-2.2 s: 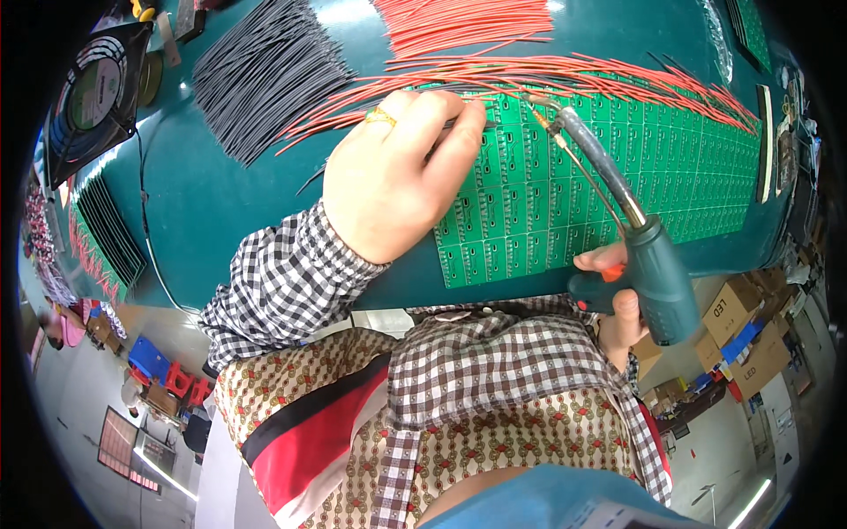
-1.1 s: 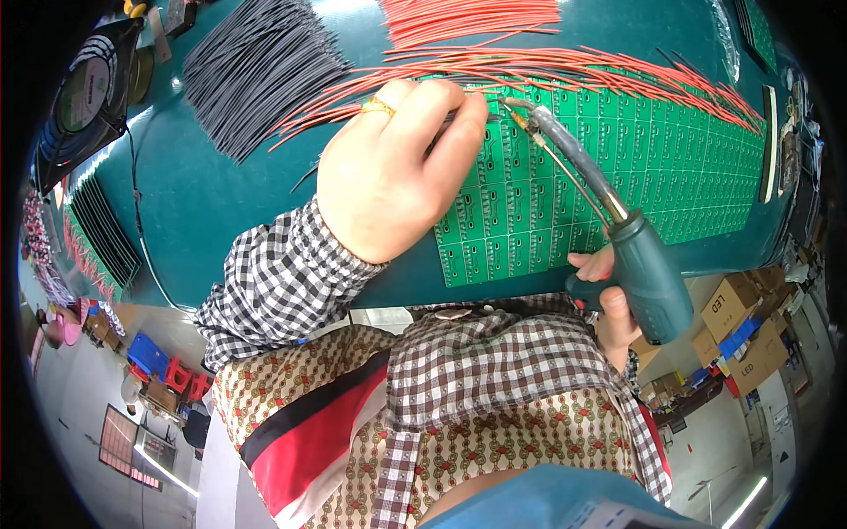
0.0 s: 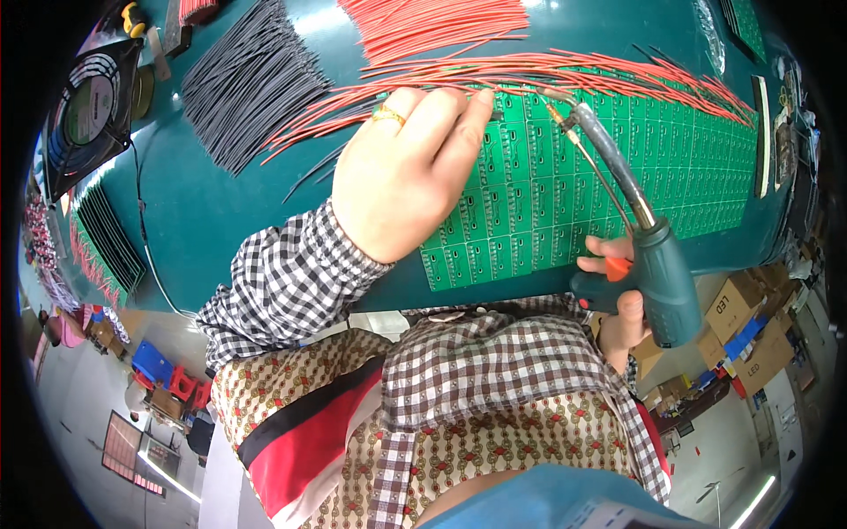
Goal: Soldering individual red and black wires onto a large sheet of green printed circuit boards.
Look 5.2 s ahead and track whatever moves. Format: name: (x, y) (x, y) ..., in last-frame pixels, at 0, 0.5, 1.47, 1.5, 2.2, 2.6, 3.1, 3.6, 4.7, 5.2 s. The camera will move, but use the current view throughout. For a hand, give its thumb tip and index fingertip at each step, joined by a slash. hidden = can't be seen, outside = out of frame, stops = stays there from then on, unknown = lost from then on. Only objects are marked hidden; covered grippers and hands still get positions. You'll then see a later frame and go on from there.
teal soldering gun: (656, 253) (653, 253) (644, 254) (643, 254) (634, 248) (648, 254) (662, 256) (650, 258) (632, 252) (645, 256)
small bunch of black wires: (471, 114) (478, 115) (468, 121) (468, 121) (469, 121) (466, 122) (471, 122) (453, 124) stops
right hand: (635, 298)/(623, 227) (631, 299)/(619, 229) (613, 300)/(601, 252) (613, 300)/(601, 254) (606, 297)/(596, 250) (620, 300)/(608, 246) (636, 302)/(621, 237) (626, 303)/(617, 235) (607, 300)/(596, 256) (615, 302)/(605, 242)

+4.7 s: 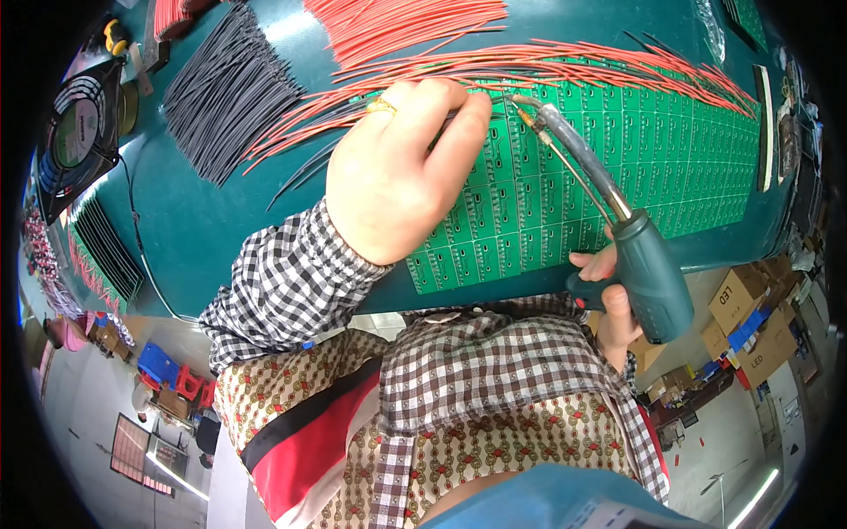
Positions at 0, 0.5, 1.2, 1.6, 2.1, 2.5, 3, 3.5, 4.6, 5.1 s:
teal soldering gun: (639, 245) (652, 248) (666, 255) (655, 251) (649, 249) (647, 246) (655, 253) (657, 251) (658, 259) (648, 255)
small bunch of black wires: (455, 115) (451, 115) (465, 105) (467, 110) (469, 107) (468, 107) (466, 107) (459, 111) (473, 117) (474, 116)
left hand: (456, 141)/(481, 97) (455, 141)/(481, 97) (465, 128)/(498, 92) (468, 129)/(498, 97) (469, 131)/(500, 99) unknown
right hand: (614, 294)/(602, 248) (622, 296)/(611, 234) (644, 299)/(627, 228) (628, 299)/(608, 249) (621, 297)/(603, 254) (617, 292)/(604, 250) (632, 298)/(617, 237) (632, 297)/(616, 236) (630, 304)/(615, 244) (618, 300)/(604, 262)

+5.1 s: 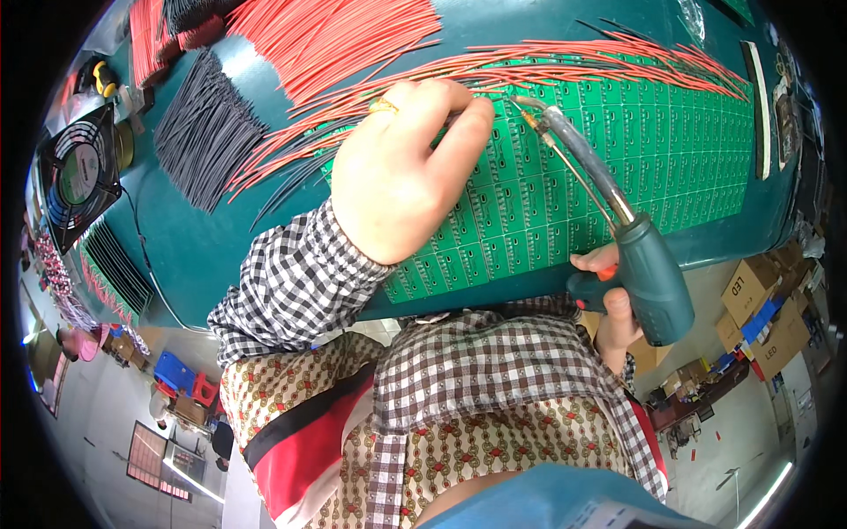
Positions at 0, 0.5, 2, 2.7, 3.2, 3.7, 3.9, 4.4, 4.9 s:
teal soldering gun: (642, 247) (633, 246) (677, 235) (657, 249) (647, 253) (640, 249) (640, 247) (650, 251) (687, 229)
small bunch of black wires: (453, 119) hidden (404, 143) (455, 127) (452, 126) (456, 125) (456, 126) hidden hidden
right hand: (610, 295)/(599, 256) (605, 296)/(595, 251) (669, 278)/(640, 210) (638, 299)/(621, 227) (621, 302)/(602, 252) (611, 299)/(597, 259) (609, 296)/(597, 257) (627, 299)/(608, 248) (680, 278)/(654, 209)

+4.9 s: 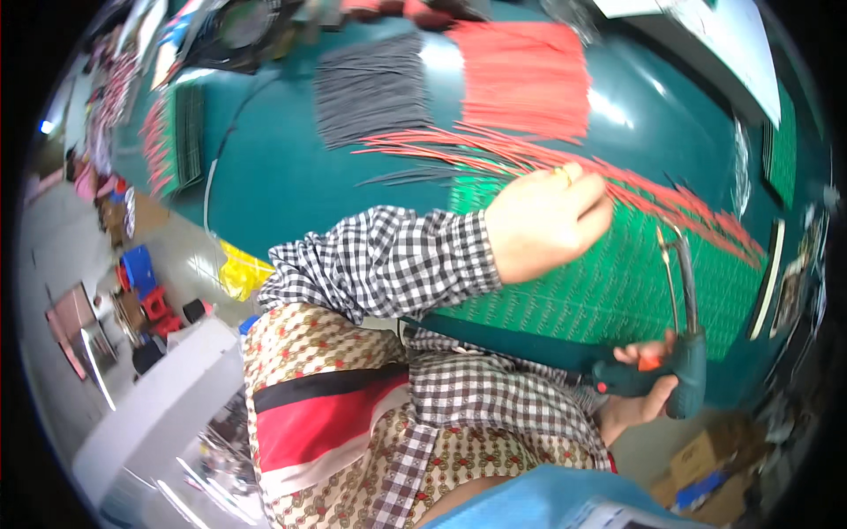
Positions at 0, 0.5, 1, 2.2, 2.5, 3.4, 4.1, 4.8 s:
teal soldering gun: (688, 349) (699, 330) (689, 342) (673, 363) (666, 358) (662, 349) (671, 355) (676, 360)
small bunch of black wires: hidden (398, 59) (402, 63) (607, 212) (609, 217) stops
left hand: (568, 219)/(591, 199) (397, 92)/(391, 86) (382, 86)/(407, 62) (579, 224)/(618, 206) (581, 229)/(616, 208) (581, 228)/(613, 212) (581, 221)/(619, 210) (596, 230)/(630, 212)
right hand: (673, 383)/(667, 330) (680, 373)/(674, 319) (670, 376)/(666, 320) (654, 394)/(648, 343) (643, 386)/(642, 339) (639, 372)/(627, 348) (649, 381)/(641, 340) (659, 386)/(647, 345)

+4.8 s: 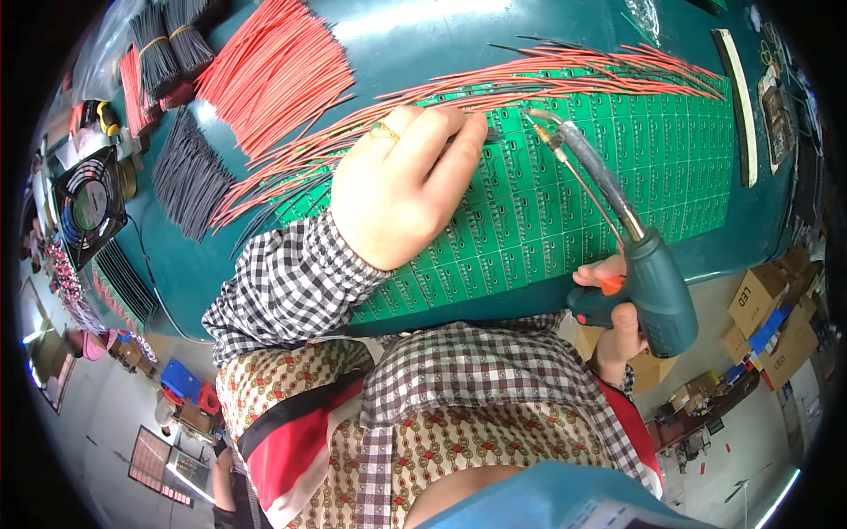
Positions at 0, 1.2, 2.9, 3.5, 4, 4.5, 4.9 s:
teal soldering gun: (650, 262) (634, 263) (662, 278) (647, 279) (640, 275) (638, 273) (650, 278)
left hand: (451, 157)/(477, 114) (450, 160)/(473, 125) (454, 162)/(487, 120) (455, 159)/(489, 128) stops
right hand: (628, 310)/(609, 249) (603, 313)/(589, 274) (644, 328)/(632, 249) (613, 329)/(599, 277) (606, 324)/(597, 280) (605, 327)/(598, 271) (623, 328)/(608, 264)

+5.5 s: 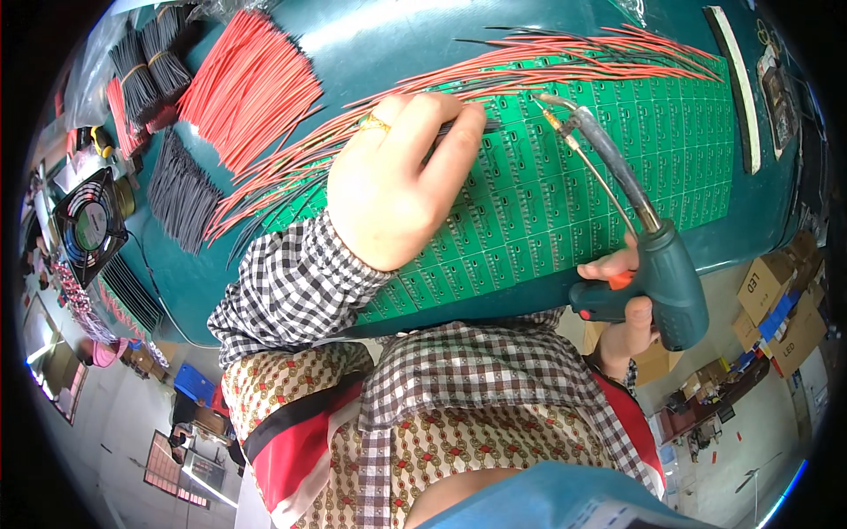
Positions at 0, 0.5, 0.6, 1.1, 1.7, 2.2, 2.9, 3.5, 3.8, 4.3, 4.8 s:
teal soldering gun: (664, 255) (674, 256) (681, 257) (676, 255) (653, 253) (647, 247) (678, 255) (656, 256) (648, 254) (645, 249) (657, 252)
small bunch of black wires: (451, 127) (441, 125) (446, 120) (470, 120) (470, 119) (472, 119) (465, 121) (450, 123) (457, 121) (467, 121) (469, 120)
left hand: (448, 148)/(472, 107) (437, 143)/(466, 110) (420, 126)/(448, 98) (469, 144)/(496, 100) (461, 134)/(493, 106) (461, 132)/(496, 106) (457, 138)/(492, 110) (447, 147)/(474, 97) (445, 134)/(482, 101) (459, 144)/(484, 99) (463, 143)/(488, 99)
right hand: (646, 305)/(626, 232) (656, 308)/(638, 231) (664, 308)/(642, 232) (660, 307)/(640, 228) (628, 302)/(603, 257) (622, 296)/(611, 238) (657, 307)/(638, 230) (634, 309)/(617, 238) (618, 305)/(602, 251) (616, 298)/(603, 254) (632, 303)/(609, 247)

